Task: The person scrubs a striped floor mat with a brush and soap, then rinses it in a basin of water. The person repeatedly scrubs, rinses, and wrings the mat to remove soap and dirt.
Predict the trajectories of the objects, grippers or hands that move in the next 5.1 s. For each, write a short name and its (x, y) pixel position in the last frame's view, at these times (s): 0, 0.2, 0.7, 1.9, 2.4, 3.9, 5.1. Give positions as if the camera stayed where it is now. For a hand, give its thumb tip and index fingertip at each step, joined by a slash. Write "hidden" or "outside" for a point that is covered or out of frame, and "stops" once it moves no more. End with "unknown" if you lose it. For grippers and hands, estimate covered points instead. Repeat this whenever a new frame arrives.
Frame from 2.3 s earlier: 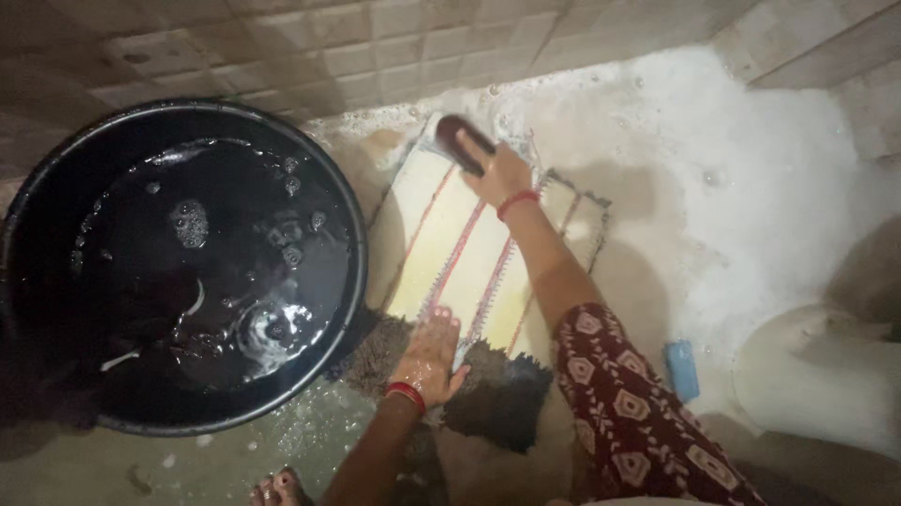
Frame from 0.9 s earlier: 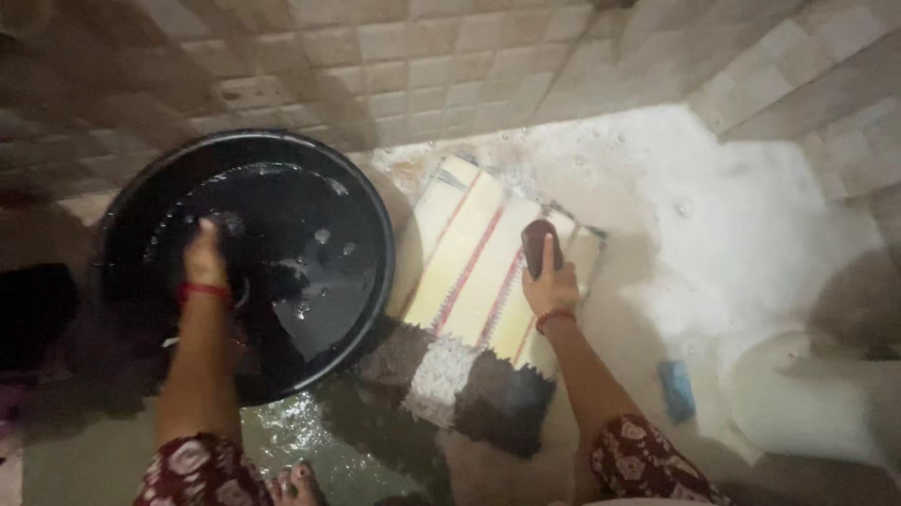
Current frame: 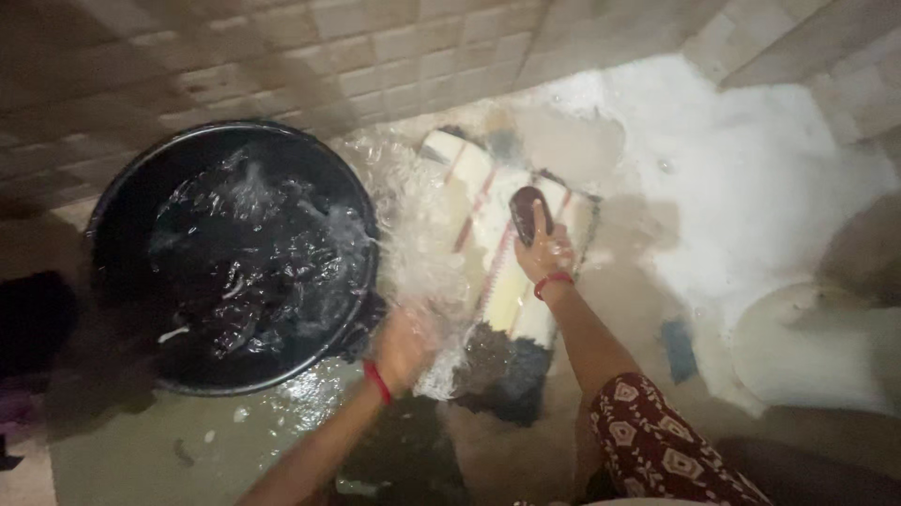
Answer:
striped shaggy floor mat: (476, 281) (469, 279) (489, 230) (479, 292) (483, 289) (496, 311) (497, 320)
dark brown scrub brush: (532, 221) (531, 216) (591, 163) (492, 203) (530, 178) (637, 235) (637, 235)
left hand: (430, 315)/(419, 314) (416, 386)/(442, 358) (503, 235)/(501, 215) (473, 387)/(473, 354) (481, 390)/(477, 349) (451, 337)/(472, 316) (498, 283)/(487, 266)
right hand: (515, 241)/(539, 199) (518, 237)/(543, 199) (565, 185)/(590, 146) (483, 233)/(482, 193) (524, 205)/(539, 161) (539, 314)/(519, 297) (487, 288)/(490, 271)

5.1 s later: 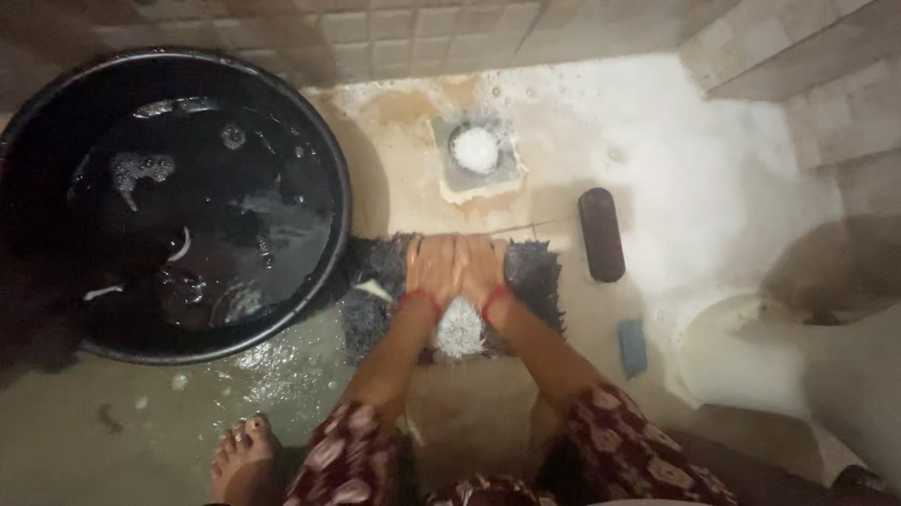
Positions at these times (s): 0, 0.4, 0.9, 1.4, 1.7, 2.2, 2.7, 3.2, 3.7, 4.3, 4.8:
striped shaggy floor mat: (456, 298) (459, 286) (460, 281) (458, 279) (449, 321) (449, 321) (445, 309) (399, 390) outside (148, 214) (208, 152)
black plastic basin: (172, 205) (172, 205) (172, 205) (172, 205) (172, 205) (179, 204) (129, 216) stops
small dark garment with white label: (158, 278) (158, 278) (158, 278) (158, 278) (158, 278) (164, 258) outside (20, 454) stops
left hand: (463, 259)/(455, 238) (462, 301)/(458, 266) (440, 347)/(440, 312) (221, 301)/(221, 272) (116, 337)/(95, 273) (119, 263)/(116, 242) outside (100, 383)/(99, 355) outside/(22, 255) (211, 250)/(179, 188) (231, 209)/(223, 186)
right hand: (451, 262)/(457, 244) (462, 267)/(461, 252) (450, 330)/(454, 291) (437, 341)/(444, 316) (315, 281)/(310, 249) (348, 207)/(365, 176) (429, 287)/(430, 218) (438, 373)/(441, 296) (8, 128)/(43, 108) (236, 216)/(211, 164) (259, 202)/(244, 158)

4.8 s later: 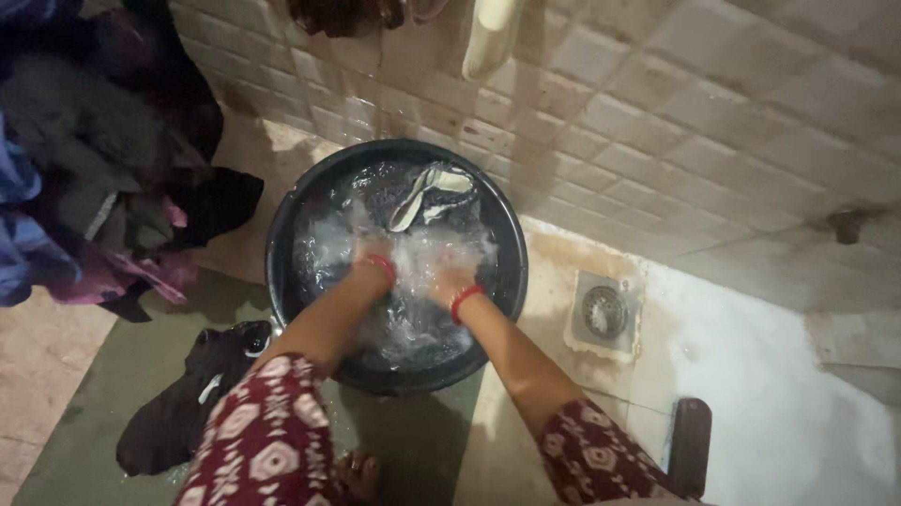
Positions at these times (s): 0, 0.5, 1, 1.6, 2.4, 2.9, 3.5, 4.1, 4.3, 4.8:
striped shaggy floor mat: (420, 239) (397, 268) (406, 306) (410, 269) (384, 318) (427, 295) (416, 274) (429, 341) (399, 319) (400, 271)
left hand: (391, 277)/(393, 258) (367, 311)/(374, 297) (315, 266)/(329, 228) (360, 301)/(365, 282) (366, 278)/(373, 268) (377, 343)/(398, 278) (381, 276)/(386, 266) (403, 295)/(427, 281) (371, 280)/(382, 259) (394, 310)/(406, 257)
right hand: (421, 284)/(428, 250) (423, 336)/(419, 330) (505, 333)/(506, 303) (440, 318)/(427, 294) (528, 297)/(542, 272) (413, 321)/(419, 289) (415, 289)/(418, 253) (501, 325)/(510, 315) (484, 308)/(496, 293) (429, 308)/(441, 263)

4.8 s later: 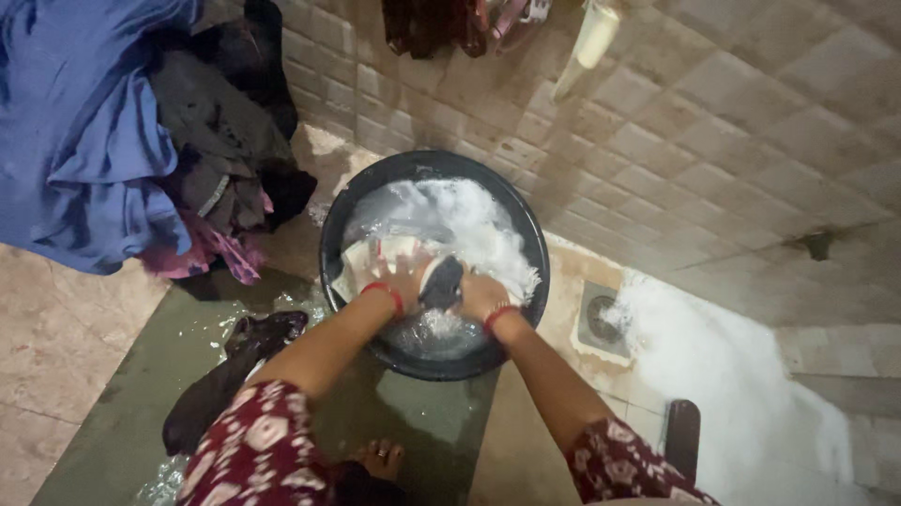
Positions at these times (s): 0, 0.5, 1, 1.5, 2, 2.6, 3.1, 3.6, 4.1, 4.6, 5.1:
striped shaggy floor mat: (434, 274) (429, 285) (431, 279) (416, 275) (418, 285) (449, 392) (428, 398) (373, 396) (319, 421) (335, 430) (519, 468)
black plastic basin: (435, 264) (435, 264) (435, 264) (436, 272) (435, 285) outside outside outside outside (605, 500) outside
left hand: (423, 311)/(435, 262) (403, 335)/(415, 294) (426, 312)/(436, 262) (477, 297)/(472, 278) (433, 333)/(449, 315) (500, 419)/(486, 390) (508, 352)/(466, 315) (403, 345)/(371, 318) (331, 391)/(293, 361) (377, 421)/(338, 389) outside
right hand: (453, 312)/(463, 270) (455, 314)/(452, 272) (459, 311)/(463, 275) (452, 396)/(455, 371) (456, 380)/(457, 382) outside outside (732, 504)/outside (771, 460)/(741, 461) (484, 408)/(490, 393) (573, 390)/(559, 368)

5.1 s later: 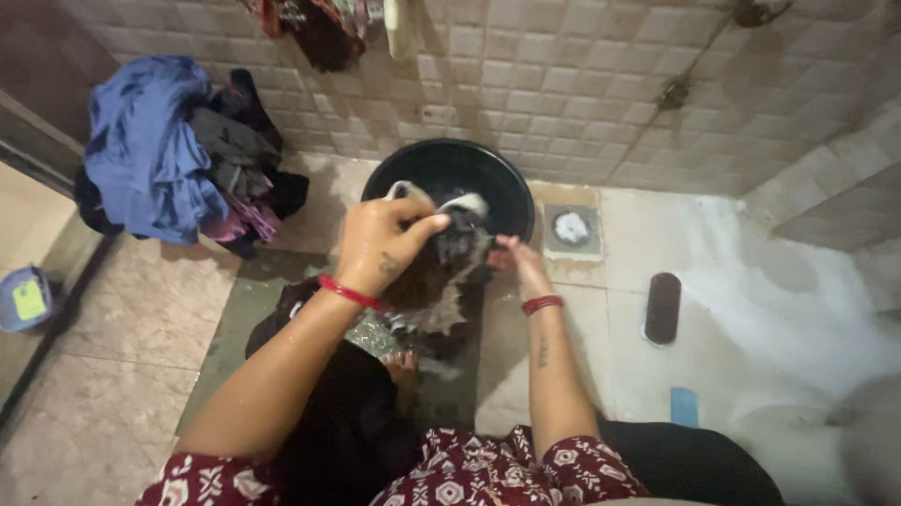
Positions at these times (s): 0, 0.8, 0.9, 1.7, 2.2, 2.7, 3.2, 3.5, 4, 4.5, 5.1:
striped shaggy floor mat: (439, 267) (503, 355) (503, 355) (503, 355) (503, 355) (487, 344) (462, 324) (474, 323) (511, 345) (516, 336) (457, 276)
black plastic basin: (448, 205) (537, 244) (536, 230) (463, 197) (445, 215) (424, 212) stops
small dark garment with white label: (293, 299) (293, 299) (293, 299) hidden hidden (296, 317) (327, 311) (367, 184) (419, 220) (419, 220) (430, 219)
left hand: (441, 221)/(429, 214) (456, 274)/(452, 209) (473, 296)/(480, 230) (407, 105)/(404, 66) outside (300, 302)/(274, 289) (330, 312)/(311, 300) (376, 225)/(345, 187) (378, 275)/(381, 264) (339, 268)/(338, 258) (413, 231)/(410, 226)
right hand: (507, 244)/(500, 237) (465, 292)/(469, 281) (453, 319)/(457, 303) (512, 227)/(525, 232) (500, 239)/(507, 247) (491, 300)/(509, 275) (486, 316)/(489, 286) (496, 317)/(502, 287) (476, 368)/(466, 347) (472, 327)/(467, 310) (408, 138)/(407, 154)

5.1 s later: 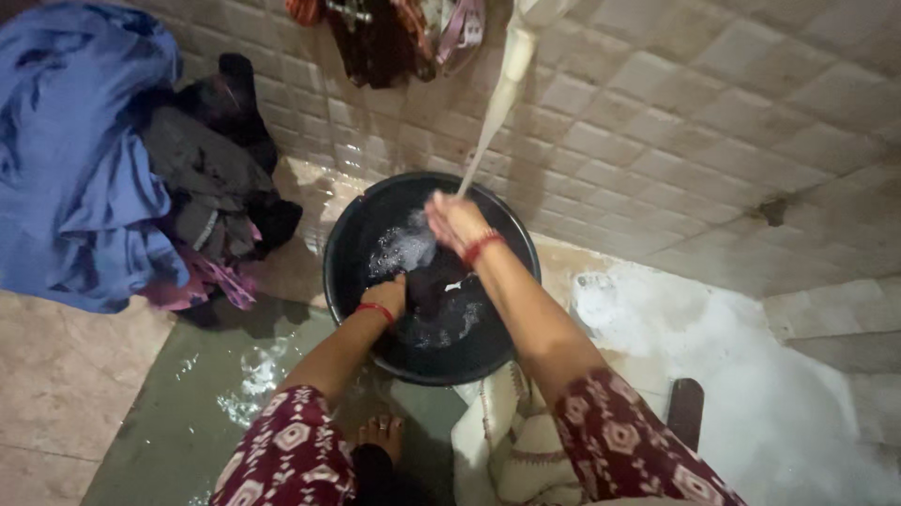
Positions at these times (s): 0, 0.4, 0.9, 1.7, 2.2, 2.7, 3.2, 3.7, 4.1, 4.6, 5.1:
small dark garment with white label: (434, 285) (428, 297) (435, 268) (431, 261) (432, 257) (433, 261) (425, 260) (436, 267) stops
left hand: (406, 291)/(400, 281) (406, 313)/(405, 290) (392, 227)/(393, 214) (426, 195)/(416, 190) (429, 192)/(425, 176) (464, 175)/(459, 165) (415, 214)/(403, 197) (446, 209)/(442, 203) (457, 215)/(450, 220) (444, 203)/(439, 205) (450, 194)/(450, 191)
right hand: (438, 193)/(431, 212) (440, 288)/(439, 272) (467, 210)/(467, 200) (446, 206)/(444, 194) (475, 197)/(473, 179) (438, 237)/(436, 205) (453, 203)/(448, 198) (463, 189)/(467, 195) (453, 187)/(458, 201) (460, 204)/(459, 210) (454, 205)/(454, 211)

